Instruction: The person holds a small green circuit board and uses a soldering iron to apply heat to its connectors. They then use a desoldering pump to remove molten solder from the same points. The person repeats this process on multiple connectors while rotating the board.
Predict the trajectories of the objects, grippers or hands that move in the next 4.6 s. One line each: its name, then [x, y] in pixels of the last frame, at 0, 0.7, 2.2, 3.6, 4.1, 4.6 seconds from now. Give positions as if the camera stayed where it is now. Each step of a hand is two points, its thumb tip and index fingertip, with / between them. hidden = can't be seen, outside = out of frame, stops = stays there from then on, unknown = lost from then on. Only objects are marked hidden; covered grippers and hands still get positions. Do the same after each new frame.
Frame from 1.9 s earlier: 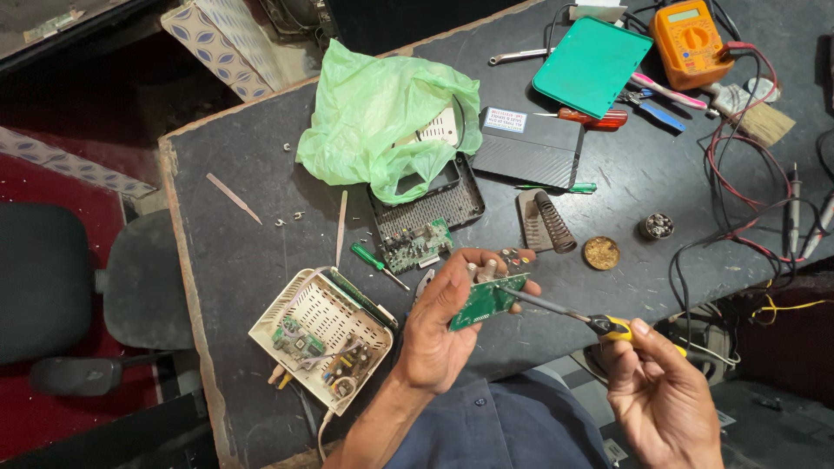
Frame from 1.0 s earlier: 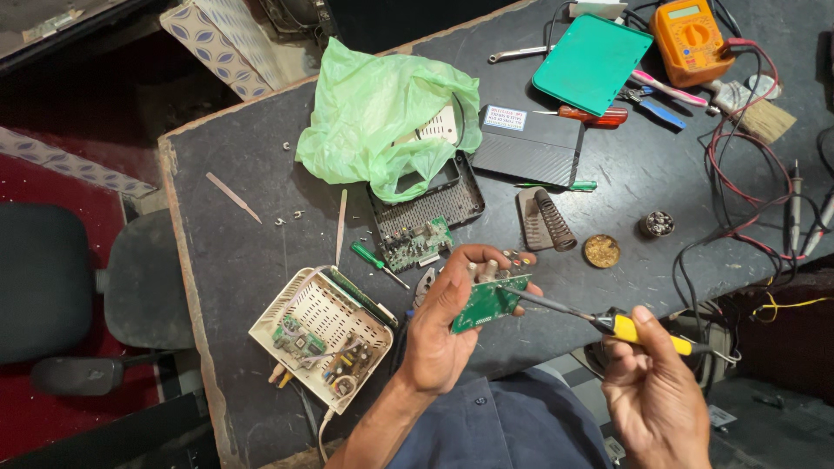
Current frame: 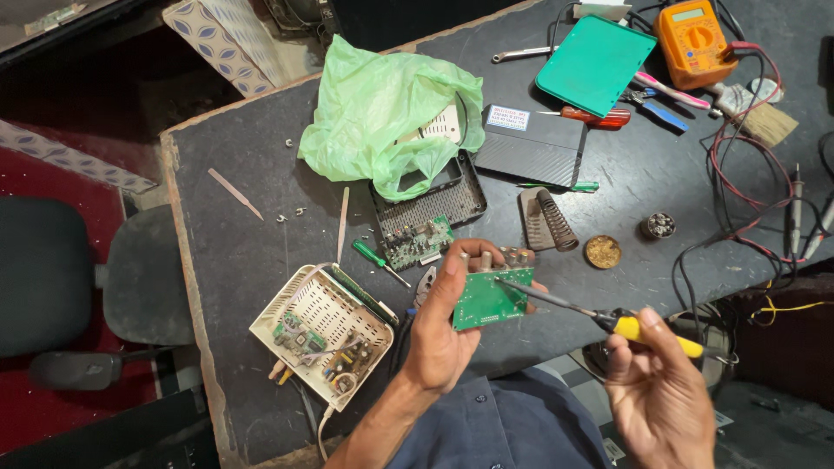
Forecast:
small green circuit board with connectors: [493, 297] [484, 297] [475, 300] [470, 299] stops
yellow-handled soldering iron: [624, 326] [655, 365] [640, 354] [634, 345] [628, 349] [627, 346]
left hand: [448, 261]/[497, 257] [433, 251]/[484, 259] [445, 249]/[498, 269] [441, 248]/[496, 264] [438, 250]/[479, 248] [440, 248]/[476, 249]
right hand: [652, 318]/[644, 324] [653, 375]/[672, 382] [644, 373]/[663, 361] [645, 368]/[663, 347] [641, 373]/[657, 357] [646, 369]/[655, 353]

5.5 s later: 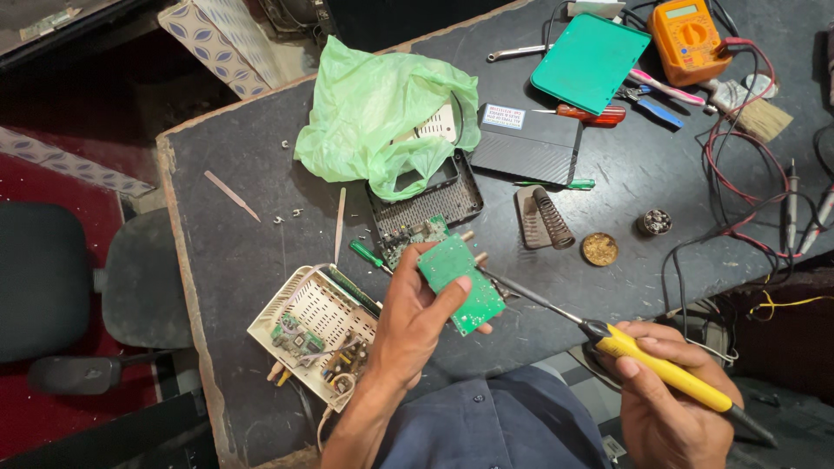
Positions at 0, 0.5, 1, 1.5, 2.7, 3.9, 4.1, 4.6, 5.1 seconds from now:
small green circuit board with connectors: [460, 284] [459, 279] [461, 274] [474, 265] [483, 240] [489, 262] [509, 222] stops
yellow-handled soldering iron: [618, 344] [628, 350] [627, 341] [604, 284] [581, 292] [654, 341] [689, 400] [487, 402] [608, 256]
left hand: [464, 281]/[457, 251] [466, 276]/[460, 233] [469, 279]/[453, 223] [477, 286]/[467, 234] [478, 264]/[487, 215] [468, 284]/[477, 238] [437, 308]/[439, 273] [383, 353]/[382, 322] [489, 329]/[493, 298]
right hand: [631, 369]/[642, 352] [644, 370]/[654, 357] [634, 346]/[629, 347] [600, 288]/[609, 269] [580, 298]/[585, 284] [646, 340]/[659, 335] [645, 392]/[663, 389] [459, 373]/[472, 368] [607, 346]/[569, 326]

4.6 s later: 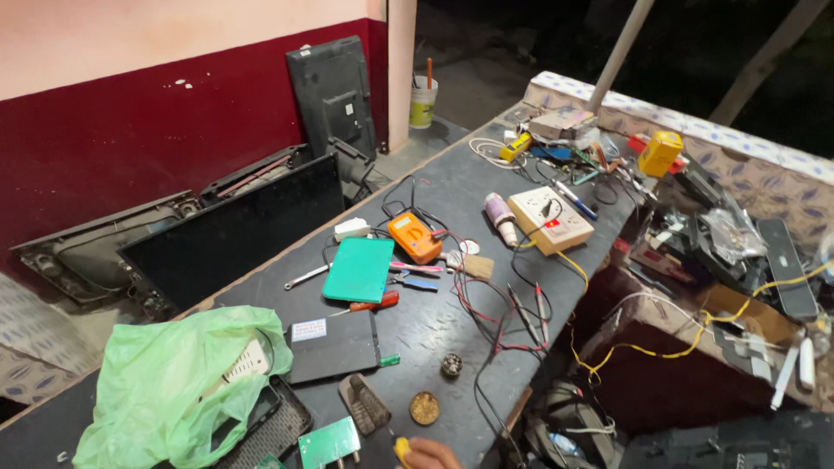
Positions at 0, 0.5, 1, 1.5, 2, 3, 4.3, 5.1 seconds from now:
yellow-handled soldering iron: [403, 451] [421, 306] [421, 306] [421, 306] [421, 306] [421, 306] [421, 306] [415, 293]
left hand: [329, 460]/[321, 432] [398, 394]/[392, 368] [349, 395]/[342, 378] [304, 384]/[298, 369] [366, 347]/[343, 321] [284, 318]/[323, 337] [304, 333]/[297, 325] [295, 322]/[312, 317]
right hand: [397, 447]/[402, 435] [473, 367]/[450, 364] [631, 213]/[635, 209] [719, 226]/[729, 223] unknown

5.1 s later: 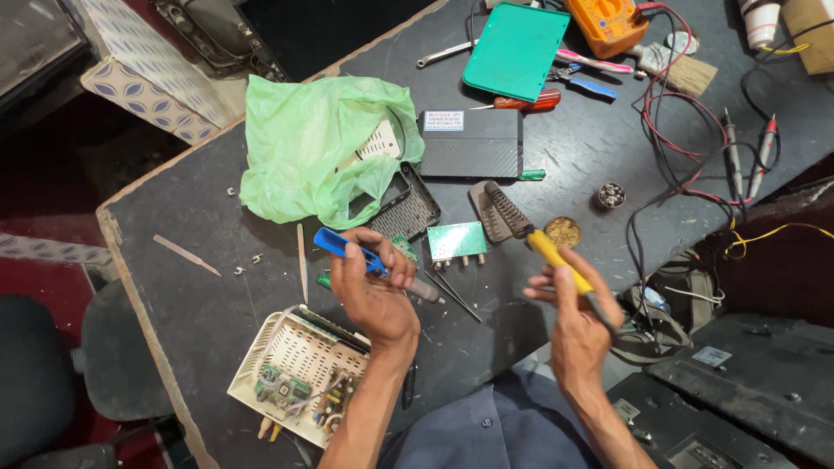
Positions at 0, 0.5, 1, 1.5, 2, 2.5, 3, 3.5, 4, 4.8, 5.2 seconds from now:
small green circuit board with connectors: [457, 241] [457, 241] [457, 241] [457, 241] [457, 241] [457, 241] [457, 241] [466, 230] [474, 233] [474, 257] [474, 258]
yellow-handled soldering iron: [543, 245] [647, 253] [649, 244] [554, 252] [540, 251] [564, 264] [556, 278] [565, 273] [585, 278] [582, 287] [578, 284]
blue and silver desoldering pump: [386, 270] [396, 262] [399, 256] [414, 239] [409, 242] [410, 244] [426, 269] [429, 270] [431, 276] [438, 285] [439, 285]
metal tweezers: [453, 294] [453, 294] [453, 294] [453, 294] [453, 294] [453, 294] [453, 294] [453, 294] [487, 271] [492, 296] [492, 296]
left hand: [346, 245]/[368, 240] [389, 237]/[389, 235] [398, 235]/[391, 230] [415, 227]/[415, 221] [409, 229]/[410, 223] [410, 229]/[411, 226] [456, 248]/[446, 220] [461, 255]/[445, 224] [473, 261]/[445, 255] [490, 270]/[455, 234] [492, 269]/[460, 240]
right hand: [566, 274]/[568, 250] [691, 263]/[679, 268] [704, 269]/[690, 270] [613, 279]/[597, 279] [594, 275]/[582, 275] [608, 276]/[604, 276] [588, 310]/[589, 297] [591, 305]/[591, 291] [620, 305]/[614, 290] stops

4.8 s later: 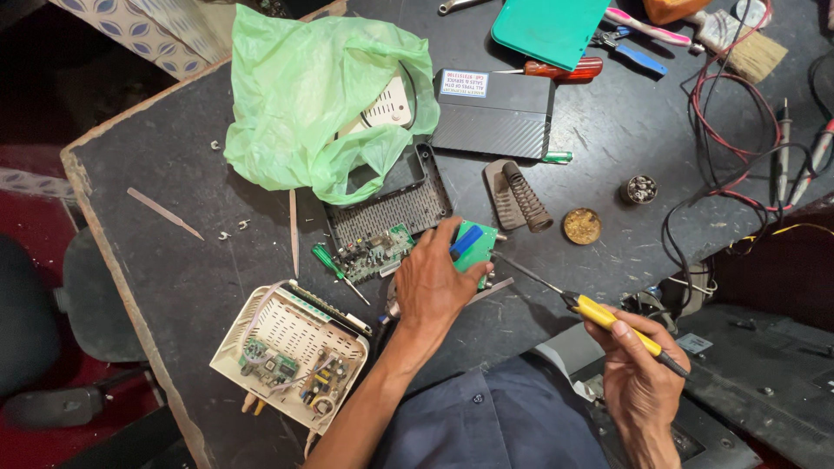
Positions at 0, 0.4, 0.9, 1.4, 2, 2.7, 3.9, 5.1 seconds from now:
yellow-handled soldering iron: [590, 310] [588, 307] [591, 301] [588, 305] [582, 308] [585, 309] [587, 303] [582, 294]
right hand: [624, 325]/[617, 314] [623, 321]/[618, 309] [621, 313]/[617, 303] [611, 317]/[612, 305] [609, 315]/[609, 314] [612, 313]/[615, 310] [624, 304]/[616, 309] [611, 288]/[607, 296]

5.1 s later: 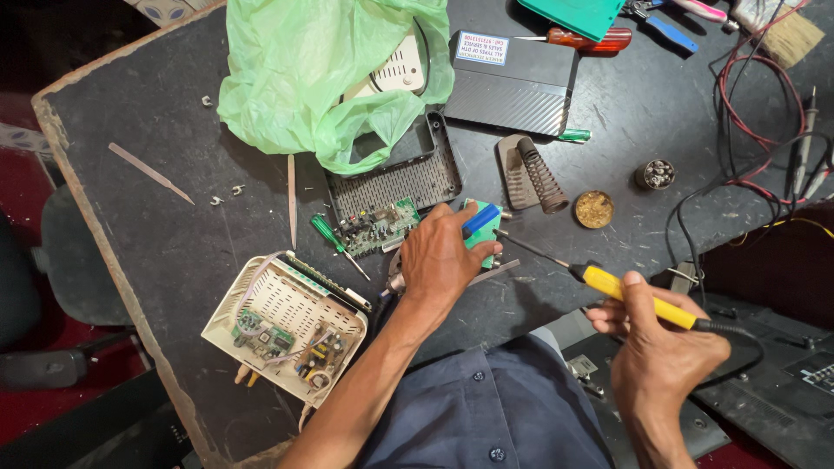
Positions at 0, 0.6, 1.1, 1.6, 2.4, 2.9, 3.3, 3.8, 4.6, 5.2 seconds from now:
yellow-handled soldering iron: [601, 280] [590, 251] [586, 250] [581, 246] [590, 272] [583, 260] [584, 259] [584, 250] [583, 244] [576, 249]
left hand: [501, 251]/[474, 205] [500, 251]/[473, 204] [500, 249]/[474, 203] [500, 249]/[475, 204] [477, 248]/[486, 212] [480, 249]/[488, 212] [476, 250]/[488, 213] [478, 244]/[488, 212] [476, 244]/[487, 213] [481, 249]/[491, 205]
right hand: [634, 275]/[626, 283] [615, 237]/[621, 244] [610, 235]/[615, 240] [602, 232]/[612, 235] [615, 264]/[620, 266] [597, 258]/[604, 250] [596, 262]/[601, 248] [592, 256]/[594, 239] [592, 245]/[597, 234] [579, 252]/[583, 241]

